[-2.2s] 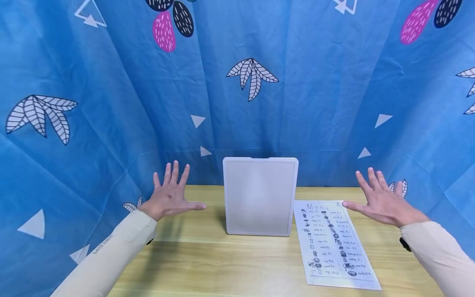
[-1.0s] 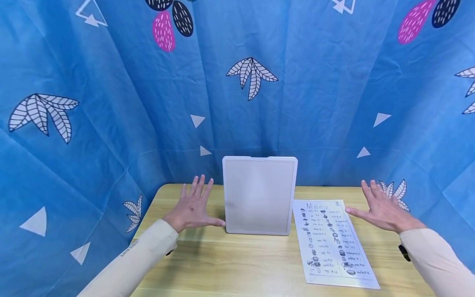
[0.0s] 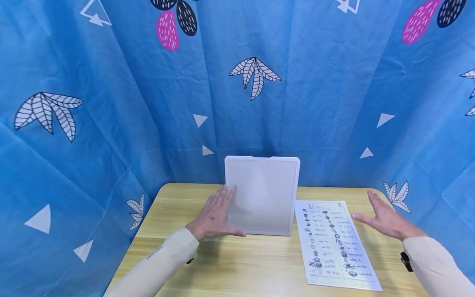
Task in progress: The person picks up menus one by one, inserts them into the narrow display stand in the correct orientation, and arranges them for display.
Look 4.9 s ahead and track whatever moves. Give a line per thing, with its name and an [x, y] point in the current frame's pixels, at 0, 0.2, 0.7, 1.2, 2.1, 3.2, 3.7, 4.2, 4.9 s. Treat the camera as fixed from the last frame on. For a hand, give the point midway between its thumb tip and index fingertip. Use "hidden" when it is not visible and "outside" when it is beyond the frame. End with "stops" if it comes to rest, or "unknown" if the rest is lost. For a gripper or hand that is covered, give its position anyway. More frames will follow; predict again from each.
right hand: [360, 202] [359, 204] [358, 206] [356, 208] [353, 213] [350, 219] [351, 222] [351, 224] [346, 224]

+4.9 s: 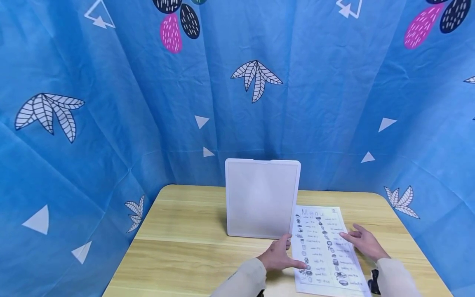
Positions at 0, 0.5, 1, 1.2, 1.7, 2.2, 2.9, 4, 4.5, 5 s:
white paper menu sheet: [324, 248] [321, 248] [320, 246] [319, 245] [316, 243] [315, 237] [328, 236] [330, 221] [327, 224] [322, 217]
left hand: [297, 251] [298, 251] [298, 252] [298, 252] [298, 253] [297, 251] [294, 248] [294, 226] [286, 226] [279, 221]
right hand: [347, 229] [343, 229] [343, 229] [340, 229] [333, 232] [335, 233] [351, 228] [356, 223] unknown

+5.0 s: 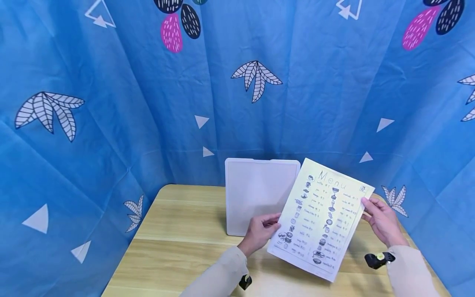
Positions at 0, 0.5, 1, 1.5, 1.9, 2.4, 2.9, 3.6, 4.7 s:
white paper menu sheet: [322, 217] [321, 213] [320, 209] [318, 206] [311, 199] [306, 190] [302, 184] [294, 171] [286, 146]
left hand: [279, 221] [276, 217] [273, 213] [269, 207] [263, 202] [258, 193] [254, 188] [247, 177] [235, 154]

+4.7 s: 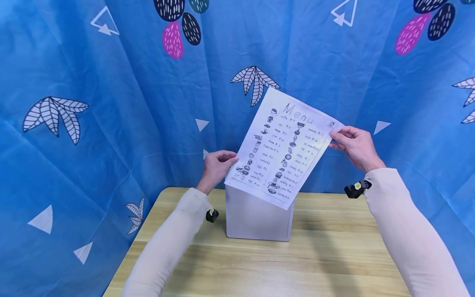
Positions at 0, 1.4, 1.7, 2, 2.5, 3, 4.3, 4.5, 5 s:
white paper menu sheet: [284, 148] [277, 125] [276, 121] [274, 115] [273, 106] [272, 101] [273, 104] stops
left hand: [234, 157] [227, 136] [226, 132] [223, 127] [221, 120] [220, 115] [222, 119] [222, 120] [225, 128]
right hand: [328, 132] [324, 103] [324, 97] [322, 89] [323, 77] [323, 71] [323, 71] [323, 72] [320, 74]

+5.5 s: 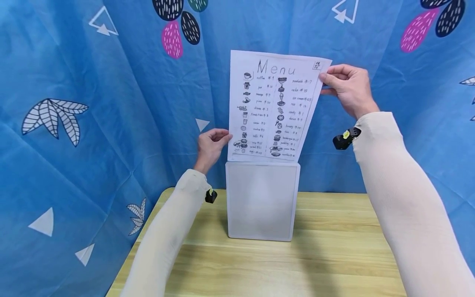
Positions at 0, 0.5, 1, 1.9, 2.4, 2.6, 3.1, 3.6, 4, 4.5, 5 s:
white paper menu sheet: [272, 109] [272, 110] [272, 109] [266, 118] [265, 121] [264, 122] [265, 126] [265, 129] stops
left hand: [227, 133] [228, 135] [228, 136] [225, 143] [226, 145] stops
right hand: [318, 74] [318, 72] [317, 74] [307, 78] [305, 82] [305, 83] [304, 88] [304, 92] [304, 91] stops

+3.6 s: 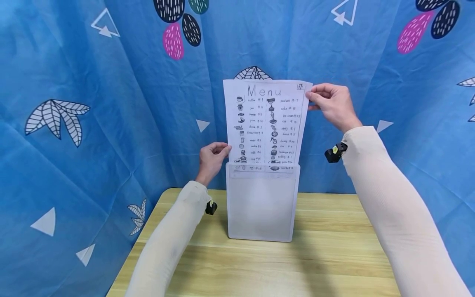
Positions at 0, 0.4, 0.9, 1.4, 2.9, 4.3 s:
white paper menu sheet: [266, 130] [266, 131] [266, 131] [266, 133] [266, 138] [265, 145]
right hand: [304, 94] [304, 93] [305, 88] [306, 90] [305, 96] [303, 104]

